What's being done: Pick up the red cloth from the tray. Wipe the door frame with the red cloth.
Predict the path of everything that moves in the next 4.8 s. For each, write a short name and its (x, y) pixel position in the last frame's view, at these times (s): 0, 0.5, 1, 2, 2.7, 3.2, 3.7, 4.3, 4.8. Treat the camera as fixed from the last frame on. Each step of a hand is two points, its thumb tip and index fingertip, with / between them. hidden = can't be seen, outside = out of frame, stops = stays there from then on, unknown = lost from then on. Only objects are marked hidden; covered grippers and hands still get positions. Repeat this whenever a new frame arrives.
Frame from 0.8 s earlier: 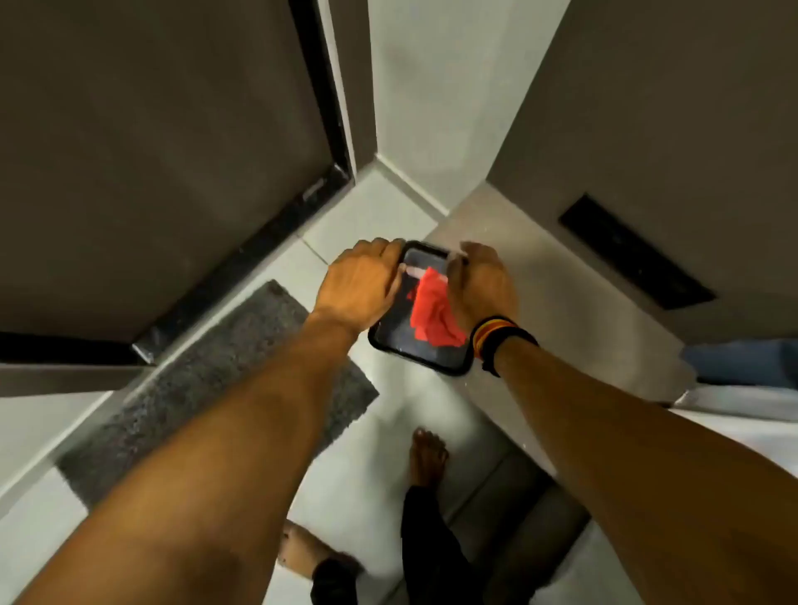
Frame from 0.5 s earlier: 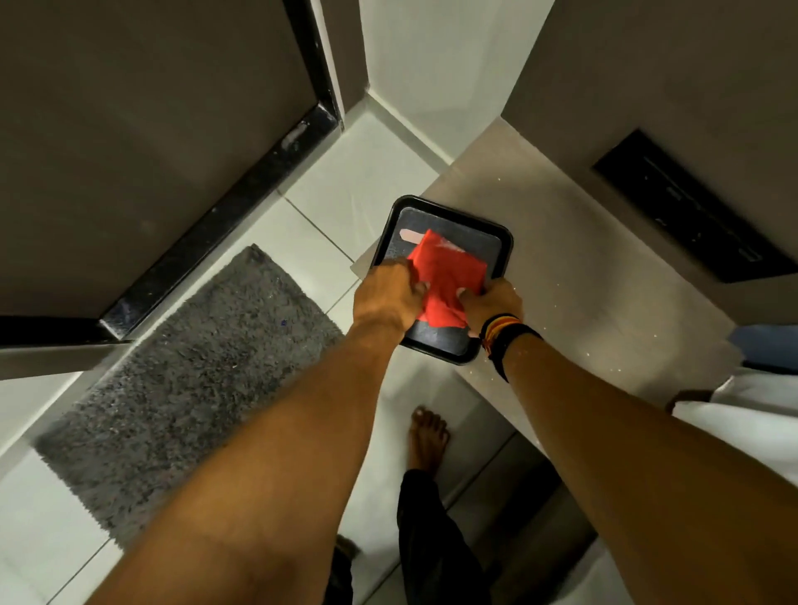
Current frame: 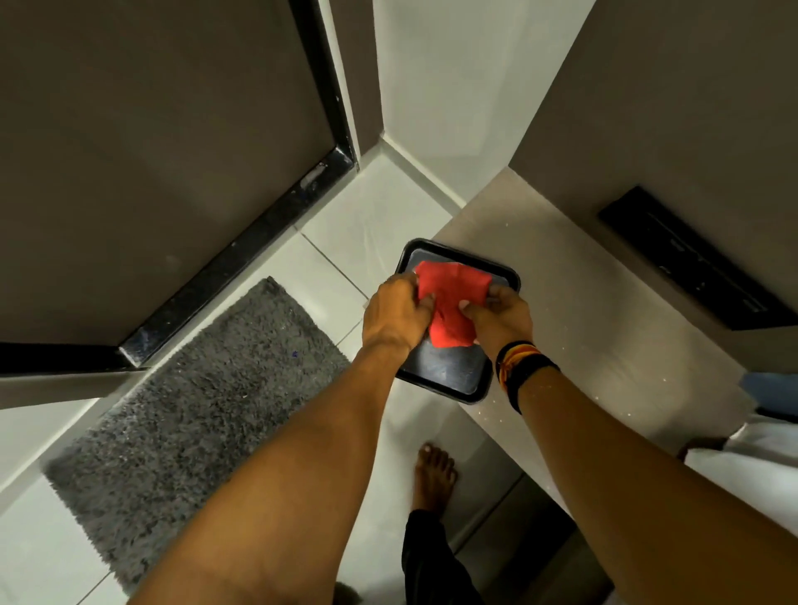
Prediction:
red cloth: (451, 301) outside hidden hidden hidden hidden hidden hidden hidden
left hand: (429, 294)/(418, 295) outside unknown
right hand: (460, 306)/(473, 298) outside unknown

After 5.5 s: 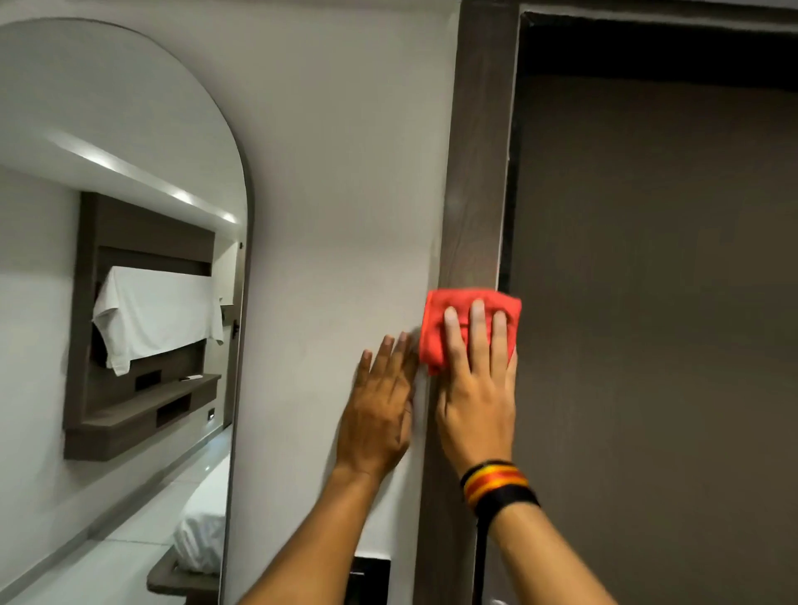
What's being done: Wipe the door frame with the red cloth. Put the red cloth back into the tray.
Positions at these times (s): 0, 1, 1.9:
red cloth: (470, 327) outside hidden
left hand: (403, 389)/(410, 344) outside unknown
right hand: (451, 372)/(459, 311) outside unknown

